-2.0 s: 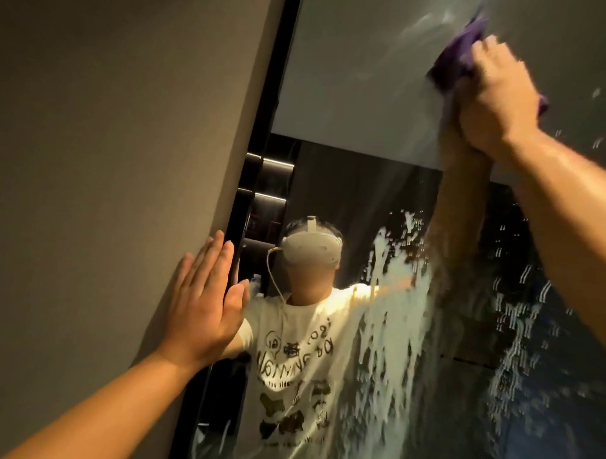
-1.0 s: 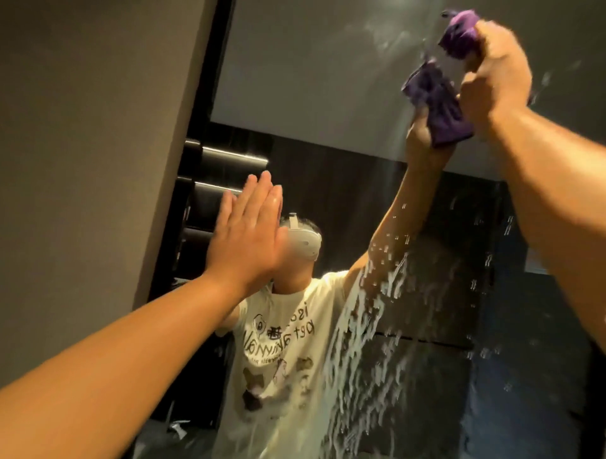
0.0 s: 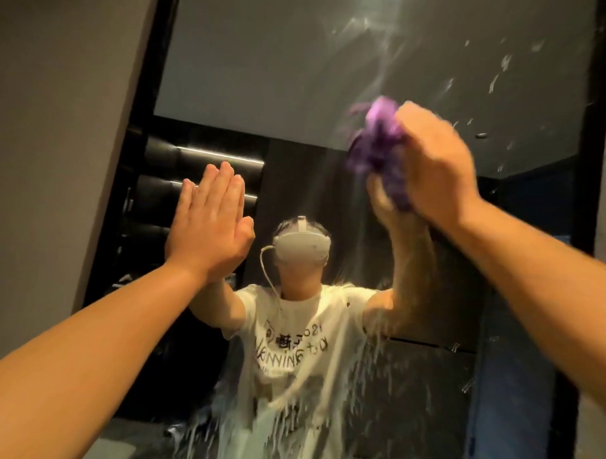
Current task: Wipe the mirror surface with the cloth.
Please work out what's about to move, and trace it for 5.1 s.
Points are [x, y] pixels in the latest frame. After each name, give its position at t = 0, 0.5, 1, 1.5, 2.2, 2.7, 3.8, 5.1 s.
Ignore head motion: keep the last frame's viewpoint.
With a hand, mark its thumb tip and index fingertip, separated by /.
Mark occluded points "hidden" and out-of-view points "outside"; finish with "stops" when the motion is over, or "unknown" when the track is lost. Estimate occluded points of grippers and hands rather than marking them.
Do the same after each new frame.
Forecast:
purple cloth: [390, 128] [328, 142] [444, 118] [501, 47] [519, 22] [397, 305] [506, 255] [162, 330]
left hand: [245, 217]/[233, 175] [241, 217]/[231, 176] [313, 209]/[302, 165] [334, 202]/[320, 159] [330, 203]/[316, 163] [329, 203]/[312, 164] [329, 205]/[312, 168] [91, 259]/[89, 230]
right hand: [391, 146]/[379, 133] [325, 172]/[314, 143] [455, 132]/[442, 113] [501, 67]/[506, 40] [532, 36]/[525, 22] [405, 317]/[384, 298] [517, 278]/[515, 247] [159, 356]/[138, 331]

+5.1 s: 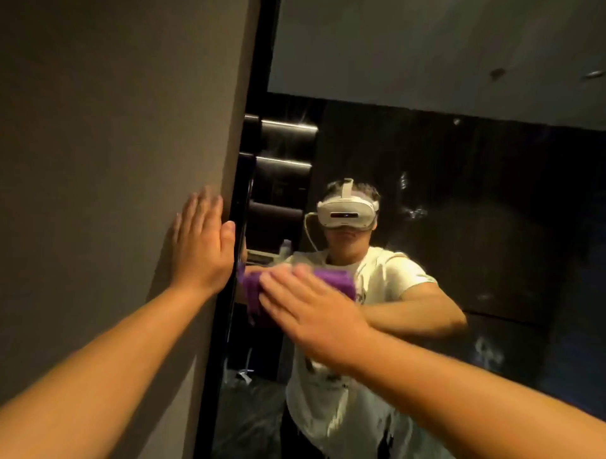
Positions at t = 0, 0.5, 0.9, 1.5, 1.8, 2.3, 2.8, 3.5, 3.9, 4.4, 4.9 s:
purple cloth: [289, 289] [476, 49] [327, 382] [285, 267] [299, 316] [254, 430] [310, 165] [287, 268] [276, 285] outside outside
left hand: [228, 222]/[215, 195] [226, 224]/[217, 194] [226, 224]/[219, 195] [226, 225]/[222, 193] [218, 243]/[213, 207] [210, 253]/[201, 214] [211, 253]/[201, 213] [211, 258]/[200, 217] [200, 307]/[188, 268] [190, 340]/[177, 302] [190, 352]/[181, 312]
right hand: [290, 312]/[268, 288] [454, 63]/[451, 38] [333, 399]/[308, 383] [296, 286]/[267, 259] [308, 332]/[288, 309] [246, 455]/[234, 431] [290, 175]/[279, 146] [288, 286]/[266, 257] [270, 303]/[259, 272] outside outside

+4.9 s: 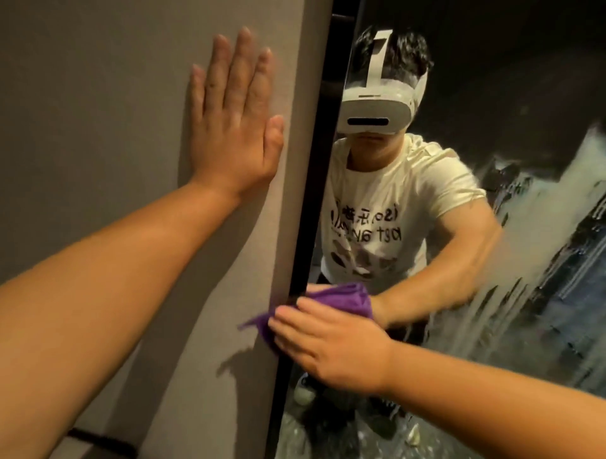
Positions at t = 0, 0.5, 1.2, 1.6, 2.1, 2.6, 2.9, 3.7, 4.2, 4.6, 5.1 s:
purple cloth: [312, 312] outside [400, 393] outside outside outside outside hidden [509, 276] outside outside
left hand: [278, 114]/[258, 47] [323, 55]/outside [355, 43]/outside [459, 17]/outside [486, 33]/outside [488, 32]/outside [477, 15]/outside [470, 29]/outside [461, 34]/outside [533, 27]/outside outside
right hand: [303, 347]/[279, 326] outside [390, 400]/[369, 384] outside unknown

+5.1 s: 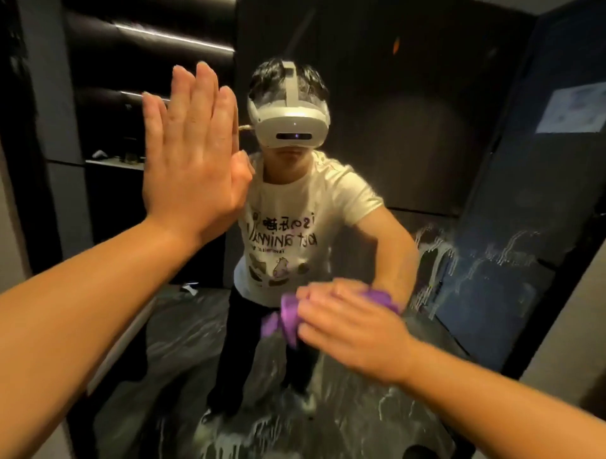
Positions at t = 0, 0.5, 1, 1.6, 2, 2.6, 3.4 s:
purple cloth: [322, 312] [371, 186] [364, 279] [508, 11] [388, 333] outside [558, 1]
left hand: [237, 151]/[217, 80] [241, 149]/[216, 78] [237, 149]/[216, 79] [342, 175]/[331, 112] stops
right hand: [316, 329]/[302, 316] [377, 197]/[348, 181] [364, 296]/[346, 280] [530, 51]/outside [378, 352]/[354, 340] outside [576, 25]/outside

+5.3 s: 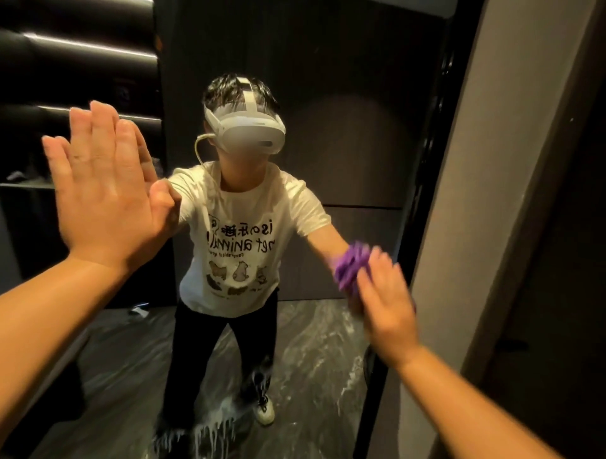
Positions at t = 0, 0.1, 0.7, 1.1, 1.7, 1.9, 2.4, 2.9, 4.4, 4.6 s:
purple cloth: hidden hidden [375, 229] [266, 348] [119, 377] [83, 373] outside [13, 395] outside [92, 405]
left hand: [152, 173]/[110, 137] [154, 171]/[111, 138] [154, 172]/[105, 120] [139, 213]/[114, 153] outside outside outside outside outside outside

